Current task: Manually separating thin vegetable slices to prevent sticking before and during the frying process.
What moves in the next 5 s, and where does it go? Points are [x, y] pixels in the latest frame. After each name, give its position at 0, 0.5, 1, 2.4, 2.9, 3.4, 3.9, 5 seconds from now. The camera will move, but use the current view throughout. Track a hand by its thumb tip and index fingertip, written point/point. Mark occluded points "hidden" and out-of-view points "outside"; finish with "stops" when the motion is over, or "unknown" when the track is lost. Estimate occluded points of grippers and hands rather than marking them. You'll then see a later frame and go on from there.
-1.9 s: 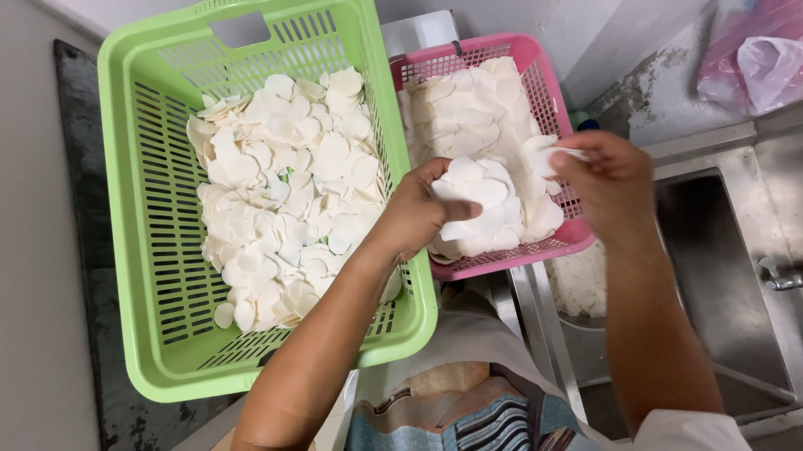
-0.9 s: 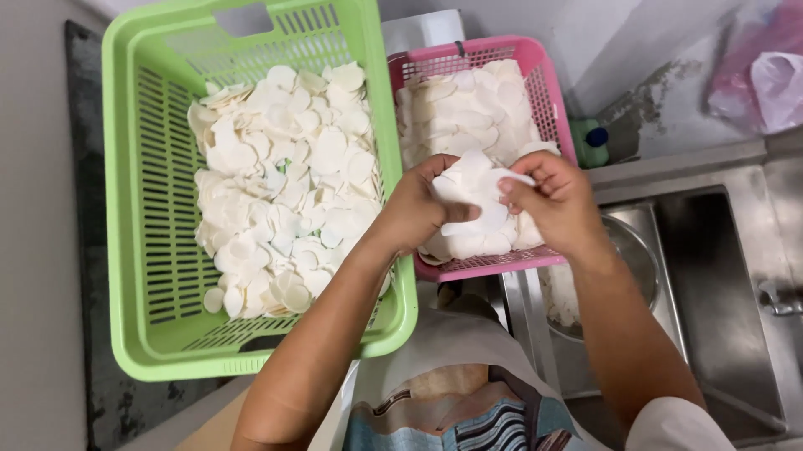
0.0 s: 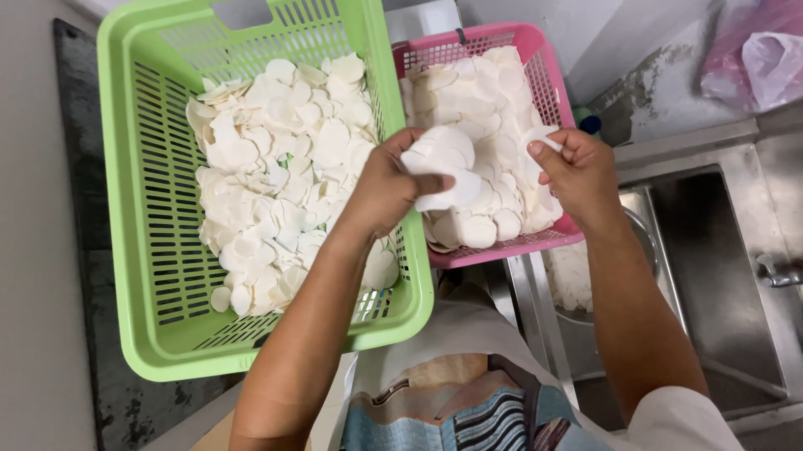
stack of white vegetable slices: [443, 167] [439, 163] [439, 162] [406, 168] [411, 166] [443, 167] [533, 175] [491, 146]
round white vegetable slice: hidden hidden [518, 150] [489, 119] hidden hidden hidden hidden
left hand: [459, 185]/[449, 143] [458, 180]/[442, 139] [456, 175]/[439, 136] [418, 181]/[399, 145] [424, 179]/[407, 144] [457, 181]/[443, 144] [548, 194]/[533, 154] [492, 159]/[477, 128]
right hand: [535, 141]/[538, 147] [479, 237]/[488, 223] [523, 161]/[541, 152] [490, 130]/[492, 115] [470, 209]/[468, 202] [571, 201]/[570, 196] [559, 215]/[582, 172] [514, 158]/[528, 120]

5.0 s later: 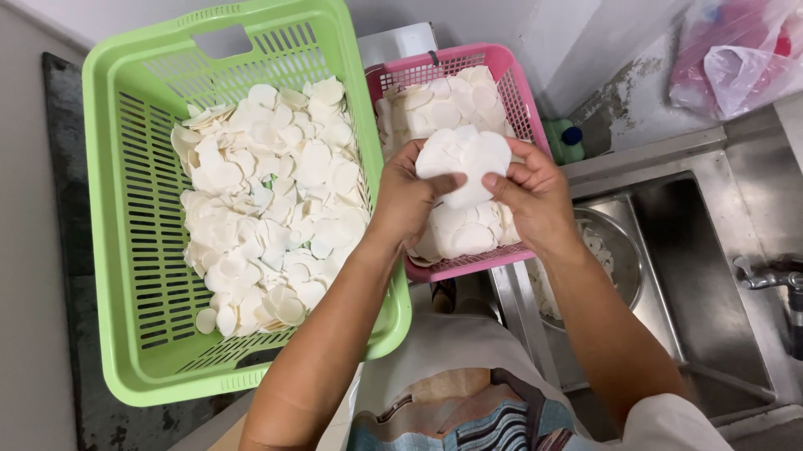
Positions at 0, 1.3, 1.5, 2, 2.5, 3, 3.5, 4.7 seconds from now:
stack of white vegetable slices: [463, 164] [427, 144] [418, 143] [427, 149] [443, 150] [430, 141] [438, 154] [475, 191]
oval white vegetable slice: hidden [472, 154] [488, 156] [494, 156] hidden hidden hidden hidden
thin white vegetable slice: hidden hidden hidden hidden [466, 157] [511, 135] hidden hidden
left hand: [464, 176]/[449, 147] [433, 161]/[428, 127] [431, 158]/[425, 129] [437, 161]/[433, 129] [449, 150]/[442, 135] [440, 140]/[433, 132] [461, 169]/[439, 141] [476, 205]/[472, 186]
right hand: [485, 175]/[498, 138] [481, 149]/[486, 135] [491, 143]/[507, 133] [491, 135]/[505, 114] [473, 162]/[477, 128] [510, 131]/[511, 132] [498, 162]/[524, 111] [488, 203]/[490, 164]

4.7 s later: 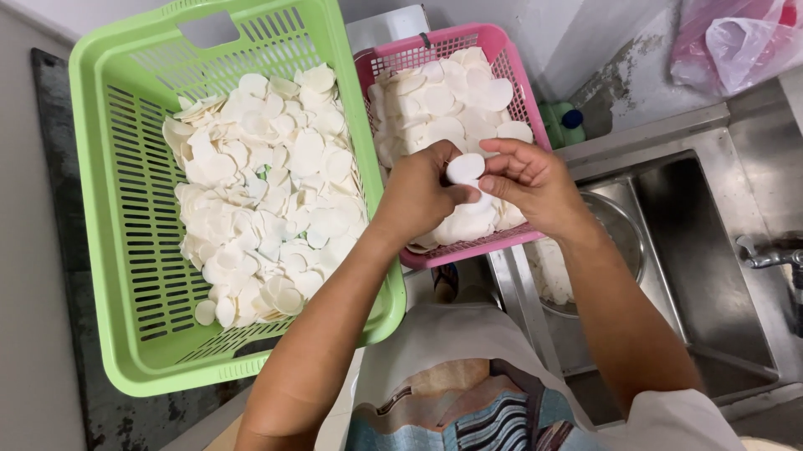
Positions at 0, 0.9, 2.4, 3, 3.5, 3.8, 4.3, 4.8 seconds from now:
small bunch of white vegetable slices: hidden hidden [307, 215] [312, 200] [445, 150] [474, 142] hidden hidden
left hand: [468, 189]/[464, 169] [306, 227]/[302, 207] [307, 219]/[309, 221] [321, 191]/[318, 204] [446, 152]/[434, 154] [450, 156]/[447, 146] [238, 258]/[230, 233] [284, 306]/[286, 281]
right hand: [481, 187]/[481, 146] [468, 222]/[469, 200] [596, 238]/[593, 247] [521, 193]/[530, 222] [476, 147]/[465, 136] [481, 137]/[483, 122] [484, 190]/[488, 173] [458, 247]/[463, 225]

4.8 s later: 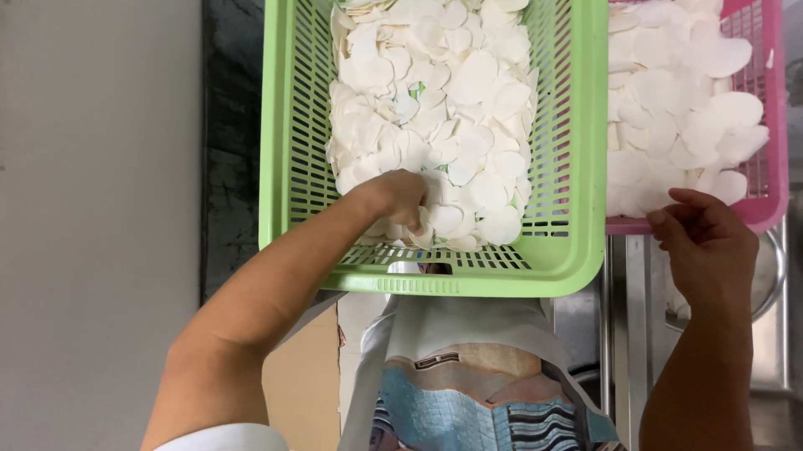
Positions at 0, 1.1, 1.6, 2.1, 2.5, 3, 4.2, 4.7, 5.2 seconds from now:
small bunch of white vegetable slices: hidden outside outside [705, 22] [689, 17] [749, 2] hidden hidden hidden
small bunch of white vegetable slices: hidden hidden hidden hidden hidden hidden hidden [483, 97] [655, 61]
left hand: [418, 235]/[417, 211] [724, 8]/outside outside [705, 24]/[730, 5] outside outside [419, 159]/[418, 113] [486, 106]/[459, 78] [664, 59]/[672, 33]
right hand: [656, 217]/[670, 194] [769, 13]/outside outside outside outside/[770, 2] [730, 10]/outside [695, 139]/[700, 130] [699, 130]/[702, 115] [782, 1]/outside

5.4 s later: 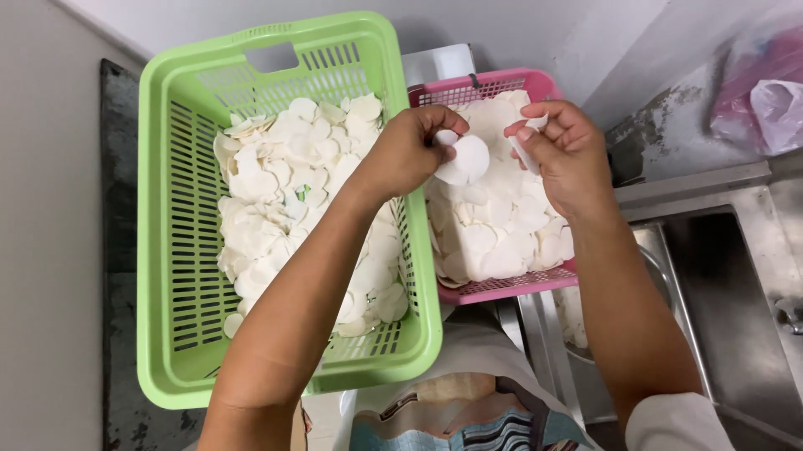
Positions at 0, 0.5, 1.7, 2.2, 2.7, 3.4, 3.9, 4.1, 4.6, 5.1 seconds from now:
small bunch of white vegetable slices: [462, 158] [491, 119] hidden hidden hidden hidden hidden hidden hidden hidden
handful of white vegetable slices: hidden hidden hidden hidden hidden [396, 161] [462, 160] [456, 147] [486, 143] [463, 126]
left hand: [453, 154]/[465, 135] [471, 120]/[487, 104] [246, 194]/[233, 177] [282, 152]/[314, 112] [312, 151]/[350, 131] [397, 172]/[414, 150] [461, 172]/[467, 154] [462, 156]/[462, 141] [481, 142]/[481, 131] [473, 130]/[462, 108]
right hand: [519, 131]/[528, 114] [508, 128]/[523, 99] [513, 169]/[518, 161] [707, 311]/[723, 316] [651, 367]/[674, 355] [466, 180]/[469, 142] [478, 144]/[496, 131] [519, 127]/[528, 120] [494, 133]/[496, 127] [483, 140]/[491, 124]

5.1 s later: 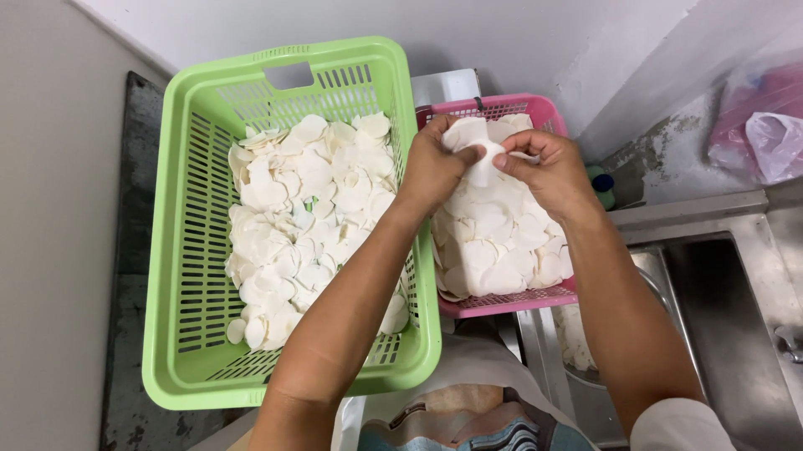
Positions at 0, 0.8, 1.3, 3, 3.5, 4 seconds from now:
handful of white vegetable slices: [476, 145] [489, 169] [468, 147] hidden hidden hidden
left hand: [485, 149]/[475, 128] [484, 184]/[486, 167] [463, 140]/[464, 130] [220, 427]/[232, 383] unknown
right hand: [495, 159]/[503, 144] [485, 152]/[489, 140] [519, 137]/[527, 115] [506, 232]/[509, 223] [547, 180]/[538, 172] [535, 424]/[529, 422]

